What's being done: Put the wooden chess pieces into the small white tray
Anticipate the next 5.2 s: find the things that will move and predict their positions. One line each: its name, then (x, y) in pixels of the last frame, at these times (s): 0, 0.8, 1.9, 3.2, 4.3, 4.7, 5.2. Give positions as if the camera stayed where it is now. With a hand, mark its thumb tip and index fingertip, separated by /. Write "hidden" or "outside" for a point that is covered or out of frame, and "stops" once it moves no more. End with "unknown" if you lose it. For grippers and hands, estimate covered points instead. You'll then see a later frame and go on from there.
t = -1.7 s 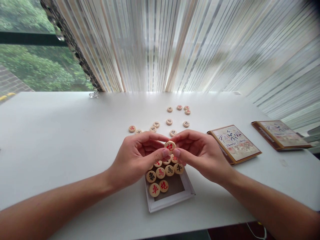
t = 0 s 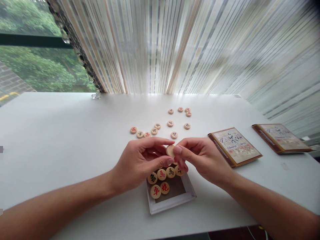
round wooden chess piece with red 炮 character: (171, 151) (173, 154) (174, 158) (171, 156) (168, 189) stops
left hand: (175, 161)/(177, 144) (179, 163)/(180, 150) (178, 169)/(177, 156) (166, 157)/(170, 159) (145, 138)/(155, 140) stops
right hand: (169, 155)/(175, 161) (172, 160)/(174, 158) (170, 161)/(175, 161) (169, 163)/(167, 155) (171, 192)/(168, 191) stops

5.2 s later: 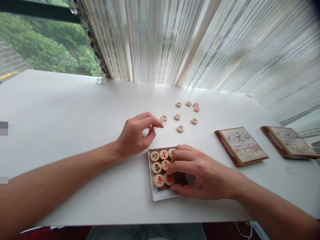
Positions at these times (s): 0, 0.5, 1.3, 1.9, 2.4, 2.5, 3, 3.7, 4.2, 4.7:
left hand: (152, 128)/(162, 130) (152, 127)/(162, 130) (152, 125)/(161, 127) (139, 101)/(142, 99) (141, 108)/(144, 107) (141, 109)/(144, 108) (142, 114)/(146, 112) (141, 117)/(148, 115) (141, 115)/(148, 115) (165, 125)/(166, 125)
right hand: (173, 182)/(172, 182) (170, 181)/(171, 183) (178, 165)/(183, 166) (189, 125)/(191, 133) (188, 124)/(189, 131) (188, 125)/(189, 131) (187, 124)/(187, 130) (195, 120)/(190, 120) (178, 131)/(179, 124) (179, 132)/(181, 127)

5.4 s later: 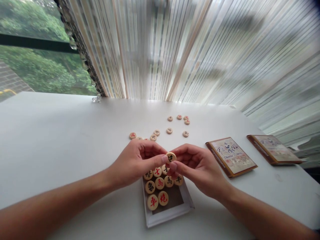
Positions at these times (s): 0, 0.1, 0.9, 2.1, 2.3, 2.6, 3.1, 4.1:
round wooden chess piece with black character: (170, 158) (171, 158) (171, 160) (175, 160) (174, 161) (174, 162) (176, 164) (173, 164)
left hand: (175, 162)/(172, 161) (175, 162)/(172, 161) (169, 160)/(172, 159) (171, 166)/(181, 156) (170, 170)/(181, 162) (172, 168)/(178, 159) (170, 167)/(179, 160) (171, 172)/(174, 163)
right hand: (169, 173)/(169, 158) (169, 172)/(170, 159) (169, 166)/(170, 162) (170, 170)/(170, 164) (169, 168)/(171, 169) (175, 160)/(168, 165) (169, 177)/(171, 167) (170, 173)/(164, 166)

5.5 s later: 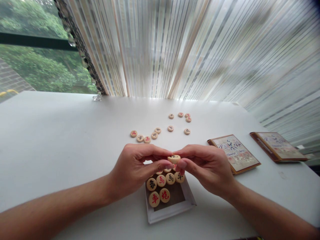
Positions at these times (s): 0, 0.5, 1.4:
left hand: (174, 165)/(176, 157) (175, 172)/(179, 155) (176, 173)/(180, 159)
right hand: (173, 163)/(171, 160) (174, 159)/(176, 174) (175, 164)/(180, 177)

